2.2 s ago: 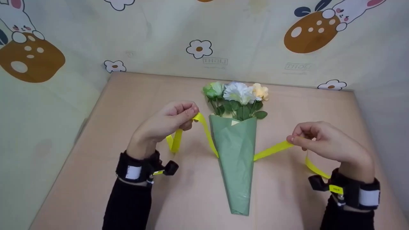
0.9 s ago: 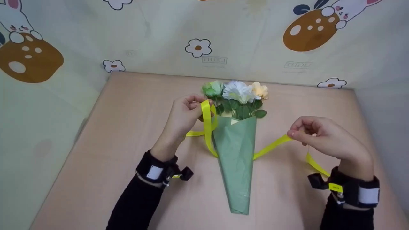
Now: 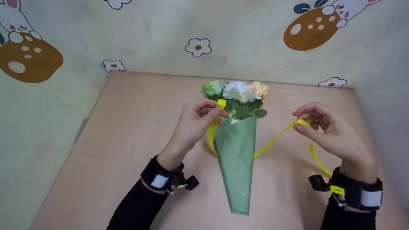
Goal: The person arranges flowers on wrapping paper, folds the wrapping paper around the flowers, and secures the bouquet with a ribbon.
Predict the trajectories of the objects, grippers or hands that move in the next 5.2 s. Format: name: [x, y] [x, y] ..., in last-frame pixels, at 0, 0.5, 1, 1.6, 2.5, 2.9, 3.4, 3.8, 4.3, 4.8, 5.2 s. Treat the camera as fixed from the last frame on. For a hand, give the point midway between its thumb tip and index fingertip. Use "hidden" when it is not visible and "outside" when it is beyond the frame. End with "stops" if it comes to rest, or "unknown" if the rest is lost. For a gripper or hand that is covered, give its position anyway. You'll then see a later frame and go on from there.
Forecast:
yellow satin ribbon: [257, 155] [258, 151] [251, 133] [249, 131] [250, 134] [249, 134] [250, 135] [251, 136] [250, 136] stops
left hand: [219, 112] [244, 130] [255, 139] [245, 133] [241, 135] [243, 135] [243, 129] [242, 136] [242, 139] [233, 146] [219, 138]
right hand: [293, 125] [271, 128] [247, 115] [255, 109] [253, 132] [250, 133] [250, 136] [252, 134] stops

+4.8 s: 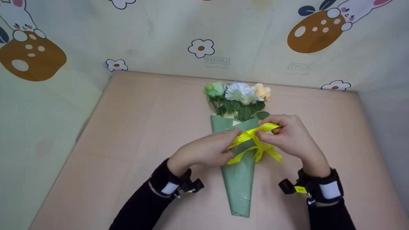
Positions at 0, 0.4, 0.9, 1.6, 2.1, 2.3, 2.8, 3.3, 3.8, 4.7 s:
yellow satin ribbon: [252, 137] [250, 136] [243, 139] [242, 152] [238, 155] [238, 154] [239, 160] [238, 164] [237, 162] [238, 159]
left hand: [235, 148] [220, 140] [213, 135] [185, 148] [173, 150] [196, 144] [219, 165] [218, 169] [205, 166] [182, 158]
right hand: [255, 134] [255, 134] [260, 140] [299, 152] [292, 162] [275, 156] [254, 165] [253, 168] [262, 167] [284, 163]

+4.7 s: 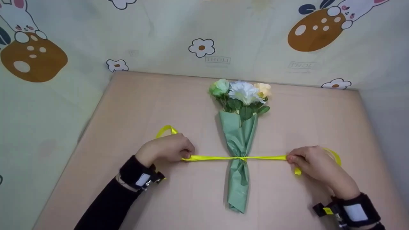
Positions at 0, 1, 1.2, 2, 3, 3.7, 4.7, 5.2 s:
left hand: [183, 157] [218, 162] [217, 166] [210, 163] [210, 162] [212, 119] [234, 113] [240, 118]
right hand: [285, 161] [257, 159] [257, 159] [264, 157] [268, 154] [277, 130] [287, 124] [266, 111]

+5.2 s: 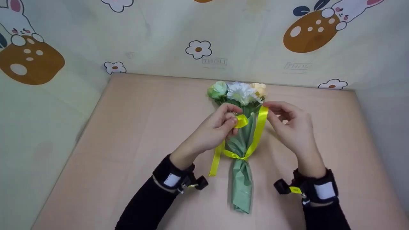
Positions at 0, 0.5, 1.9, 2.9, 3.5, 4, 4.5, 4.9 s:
yellow satin ribbon: [242, 157] [238, 144] [236, 139] [235, 138] [237, 139] [247, 131] [238, 152] [236, 150]
left hand: [236, 119] [227, 121] [212, 120] [173, 84] [226, 126] [257, 158] [244, 134] [245, 132]
right hand: [262, 111] [237, 122] [258, 120] [266, 114] [266, 115] [265, 116] [263, 117] [255, 126]

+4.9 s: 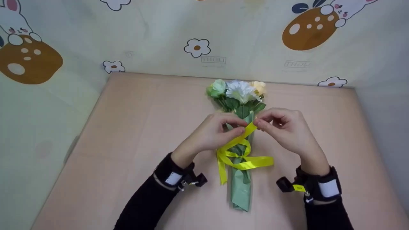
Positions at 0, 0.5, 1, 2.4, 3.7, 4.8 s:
right hand: [254, 124] [253, 129] [253, 171] [254, 154] [254, 148] [248, 151]

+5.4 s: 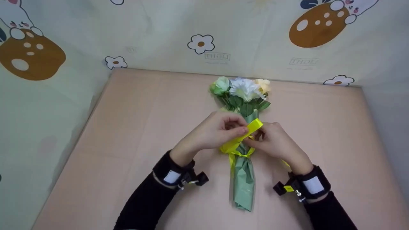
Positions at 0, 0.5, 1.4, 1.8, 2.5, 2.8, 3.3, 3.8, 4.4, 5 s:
left hand: [245, 133] [245, 138] [241, 136] [241, 137] [242, 143] [244, 145] [244, 140] [242, 123] [236, 127] [237, 129]
right hand: [243, 139] [250, 136] [243, 136] [241, 136] [258, 133] [256, 140] [257, 138] [260, 136] stops

